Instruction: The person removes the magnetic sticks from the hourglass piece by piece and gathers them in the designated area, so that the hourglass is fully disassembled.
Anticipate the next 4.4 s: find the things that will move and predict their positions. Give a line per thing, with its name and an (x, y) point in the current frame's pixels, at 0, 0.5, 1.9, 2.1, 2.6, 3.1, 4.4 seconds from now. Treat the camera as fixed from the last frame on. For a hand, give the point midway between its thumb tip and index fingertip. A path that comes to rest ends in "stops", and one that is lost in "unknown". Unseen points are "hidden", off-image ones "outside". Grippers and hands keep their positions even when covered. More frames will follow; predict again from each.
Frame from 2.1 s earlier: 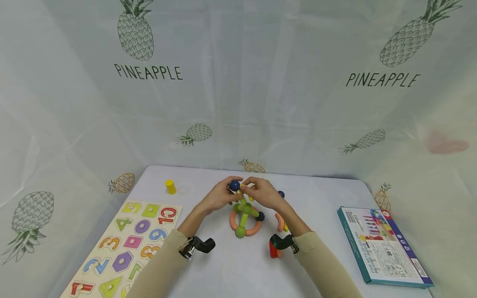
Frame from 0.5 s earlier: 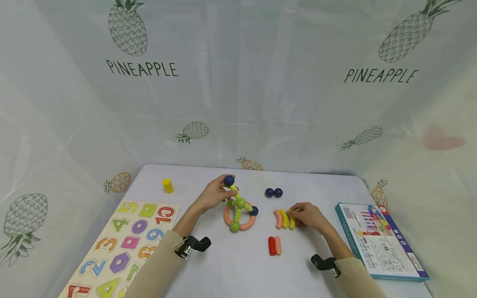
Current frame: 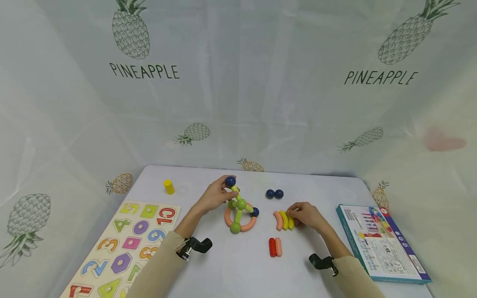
dark blue magnetic ball: (230, 181) (231, 181) (243, 187) (243, 187) (244, 187) (250, 174) (289, 194)
left hand: (238, 187) (238, 187) (246, 200) stops
right hand: (290, 216) (290, 206) (244, 189) (243, 189) (243, 189) (251, 177) (292, 195)

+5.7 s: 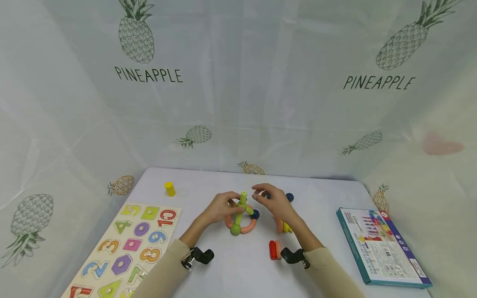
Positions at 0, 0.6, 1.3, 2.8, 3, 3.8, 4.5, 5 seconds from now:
light green straight magnetic stick: (243, 199) (243, 197) (250, 201) (265, 243) (265, 245) (267, 248) stops
right hand: (254, 194) (242, 198) (251, 198) (265, 238) (266, 239) (264, 233) (244, 211) (246, 208)

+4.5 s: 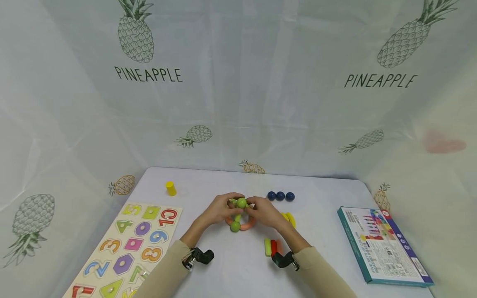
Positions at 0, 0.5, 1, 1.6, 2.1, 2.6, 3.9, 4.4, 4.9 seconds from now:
light green straight magnetic stick: (250, 205) (251, 205) (254, 204) (254, 204) (261, 207) (262, 234) (262, 247) stops
right hand: (245, 211) (246, 208) (251, 208) (252, 209) (258, 208) (257, 230) (260, 241) (260, 243) (251, 219)

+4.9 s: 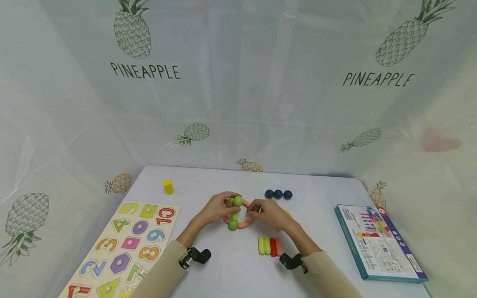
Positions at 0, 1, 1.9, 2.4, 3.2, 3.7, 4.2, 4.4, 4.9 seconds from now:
green magnetic ball: (238, 201) (239, 201) (242, 202) (258, 193) (300, 194) stops
green magnetic ball: (233, 224) (242, 226) stops
right hand: (249, 217) (238, 205) (240, 205) (257, 196) (303, 195) (300, 196) (297, 188) (281, 189) (243, 213)

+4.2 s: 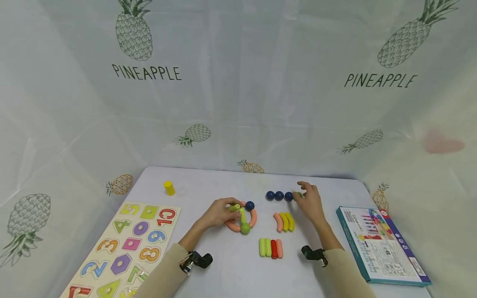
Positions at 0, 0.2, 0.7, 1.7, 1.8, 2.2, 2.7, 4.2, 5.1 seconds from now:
light green straight magnetic stick: (243, 216) (243, 216) (243, 216) (245, 212) (246, 210) (250, 225) (255, 239) (257, 248) (257, 248)
left hand: (243, 213) (242, 212) (241, 211) (240, 211) (240, 211) (236, 208) (235, 206) (231, 209) (229, 211)
right hand: (298, 190) (283, 191) (243, 215) (244, 213) (246, 212) (249, 223) (254, 236) (252, 232) (231, 208)

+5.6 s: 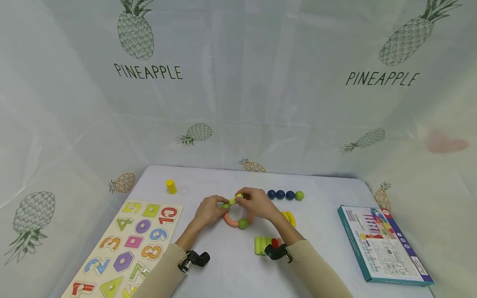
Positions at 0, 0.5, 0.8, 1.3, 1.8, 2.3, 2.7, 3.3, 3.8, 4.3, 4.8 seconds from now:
light green straight magnetic stick: (236, 199) (254, 215) (253, 231) (253, 235) (252, 243) stops
left hand: (228, 209) (227, 208) (227, 208) (227, 208) (227, 207) (227, 208) (235, 215) (240, 224) stops
right hand: (236, 201) (252, 216) (252, 229) (253, 232) (253, 239) (253, 242) (247, 219) (246, 222) (250, 221) (242, 224) (245, 223)

